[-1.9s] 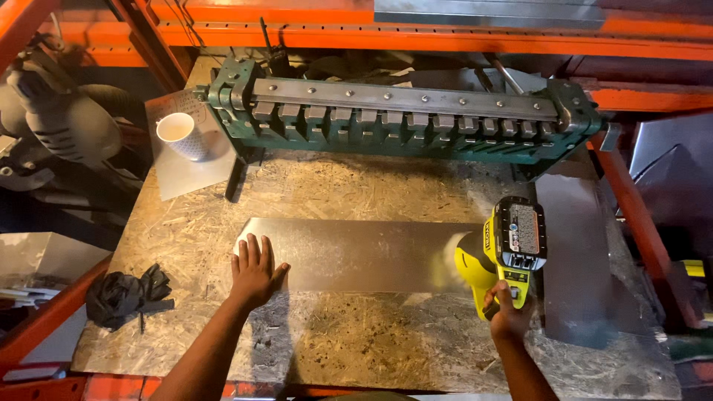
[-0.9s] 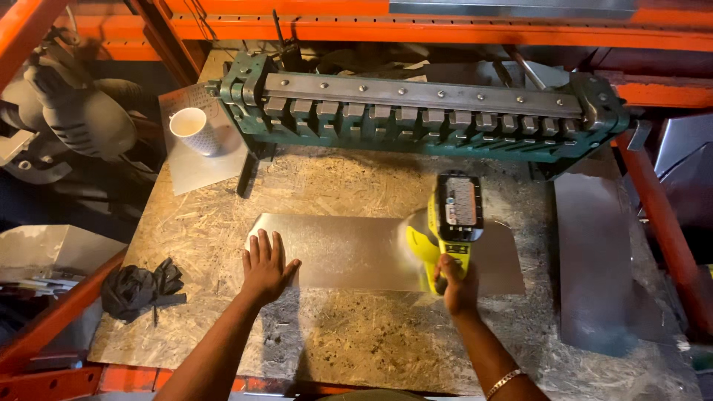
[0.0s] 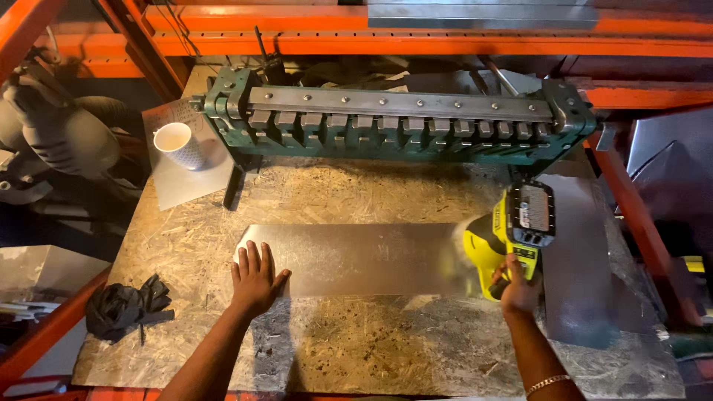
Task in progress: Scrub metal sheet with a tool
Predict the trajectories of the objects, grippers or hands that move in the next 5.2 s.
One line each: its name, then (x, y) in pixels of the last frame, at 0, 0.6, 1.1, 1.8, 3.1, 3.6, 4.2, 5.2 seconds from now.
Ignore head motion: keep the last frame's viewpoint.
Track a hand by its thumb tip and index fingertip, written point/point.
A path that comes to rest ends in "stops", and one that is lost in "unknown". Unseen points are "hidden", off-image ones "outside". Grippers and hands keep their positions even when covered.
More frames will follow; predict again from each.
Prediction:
yellow-green cordless power scrubber: (507, 241) (503, 265) (485, 232) (518, 267) (494, 235) (417, 232) (444, 236) (508, 264)
right hand: (512, 251)/(521, 260) (504, 290)/(501, 302) (487, 247)/(488, 257) (526, 292)/(514, 311) (492, 250)/(491, 261) (422, 252)/(423, 273) (454, 256)/(459, 261) (508, 288)/(508, 295)

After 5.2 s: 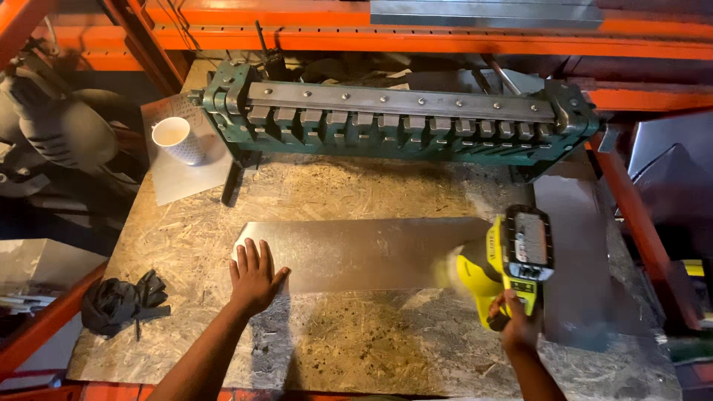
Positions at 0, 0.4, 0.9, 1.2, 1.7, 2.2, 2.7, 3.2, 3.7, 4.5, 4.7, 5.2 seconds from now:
yellow-green cordless power scrubber: (507, 265) (456, 245) (430, 226) (459, 225) (517, 232) (495, 253) (434, 235) (438, 222) (489, 233) (482, 251) (474, 237) (486, 217)
right hand: (507, 290)/(507, 296) (459, 272)/(455, 288) (438, 242)/(437, 263) (464, 239)/(470, 241) (520, 248)/(509, 263) (497, 277)/(489, 292) (436, 254)/(433, 271) (441, 240)/(437, 259) (489, 247)/(486, 261) (482, 275)/(477, 290) (477, 251)/(473, 267) (493, 228)/(502, 236)

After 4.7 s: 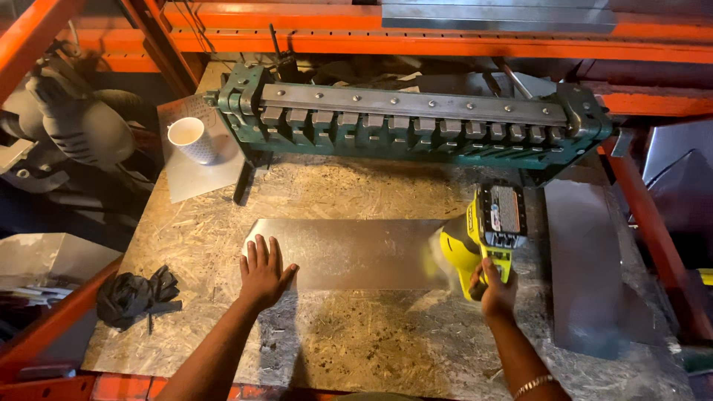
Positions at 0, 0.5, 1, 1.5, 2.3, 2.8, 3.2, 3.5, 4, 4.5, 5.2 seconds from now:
yellow-green cordless power scrubber: (483, 239) (496, 220) (519, 242) (452, 240) (435, 235) (519, 225) (486, 224) (436, 220) (392, 229) (442, 254) (484, 284)
left hand: (297, 265)/(274, 240) (297, 265)/(273, 239) (297, 265)/(286, 237) (298, 266)/(286, 238) (298, 265)/(286, 238) (298, 264)/(286, 238) (298, 265)/(286, 237) (297, 263)/(287, 237) (290, 264)/(280, 236) (287, 270)/(280, 243) (277, 286)/(271, 255)
right hand: (486, 254)/(482, 270) (503, 232)/(512, 240) (519, 264)/(518, 274) (452, 264)/(447, 280) (443, 258)/(452, 265) (519, 233)/(523, 245) (485, 234)/(487, 246) (438, 234)/(433, 253) (399, 253)/(398, 273) (445, 274)/(440, 291) (487, 304)/(480, 327)

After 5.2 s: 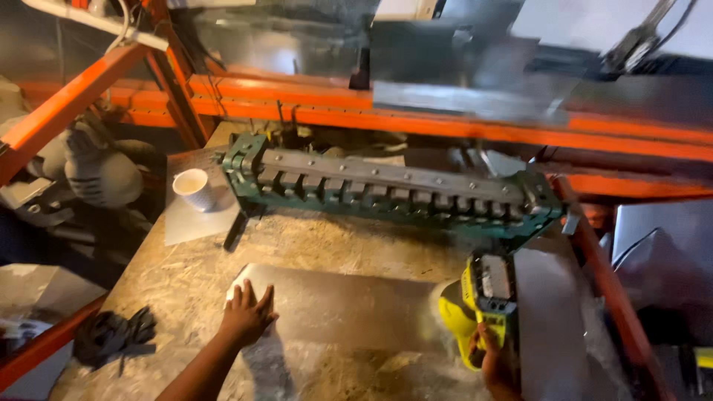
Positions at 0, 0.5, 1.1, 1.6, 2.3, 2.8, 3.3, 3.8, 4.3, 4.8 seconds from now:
yellow-green cordless power scrubber: (477, 305) (491, 265) (496, 258) (458, 249) (452, 257) (514, 264) (494, 275) (422, 271) (420, 279) (481, 279)
left hand: (277, 315)/(270, 285) (297, 293)/(285, 266) (297, 298)/(286, 272) (295, 290)/(286, 265) stops
right hand: (481, 324)/(476, 348) (496, 278)/(498, 286) (501, 267)/(514, 280) (465, 264)/(457, 276) (465, 274)/(455, 287) (520, 279)/(511, 289) (501, 296)/(491, 307) (431, 294)/(425, 310) (436, 305)/(428, 322) (492, 300)/(479, 312)

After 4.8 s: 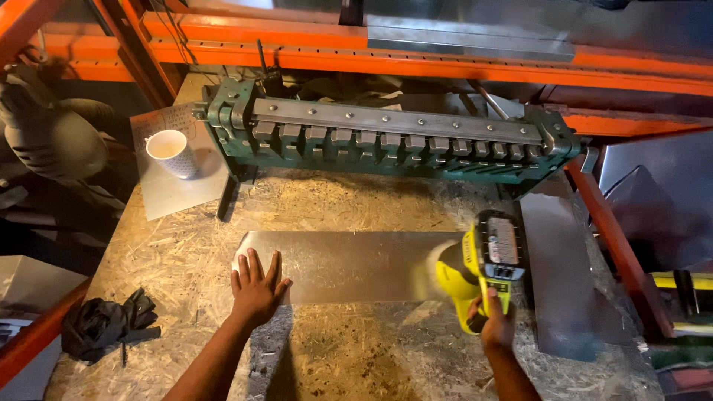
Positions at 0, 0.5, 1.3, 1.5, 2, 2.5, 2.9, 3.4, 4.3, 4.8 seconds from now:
yellow-green cordless power scrubber: (481, 268) (520, 265) (428, 240) (404, 241) (408, 268) (486, 262) (496, 243) (413, 234) (395, 253) (483, 252)
right hand: (492, 290)/(478, 302) (530, 281)/(514, 297) (438, 256)/(428, 273) (413, 258)/(406, 279) (424, 293)/(419, 318) (496, 276)/(490, 286) (505, 252)/(494, 269) (421, 250)/(413, 265) (412, 275)/(407, 292) (491, 267)/(482, 280)

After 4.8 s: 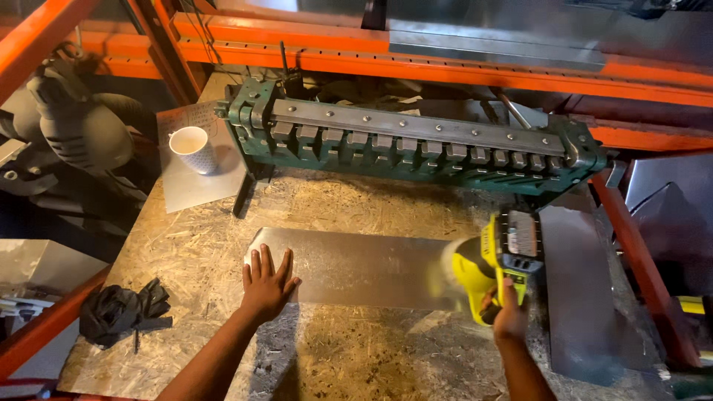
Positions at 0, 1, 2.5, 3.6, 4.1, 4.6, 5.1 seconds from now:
yellow-green cordless power scrubber: (498, 263) (412, 243) (530, 264) (411, 254) (359, 264) (413, 279) (509, 286)
right hand: (506, 279)/(496, 291) (422, 256)/(412, 275) (540, 277)/(519, 290) (420, 272)/(410, 289) (374, 296)/(375, 313) (426, 310)/(420, 329) (519, 309)/(505, 315)

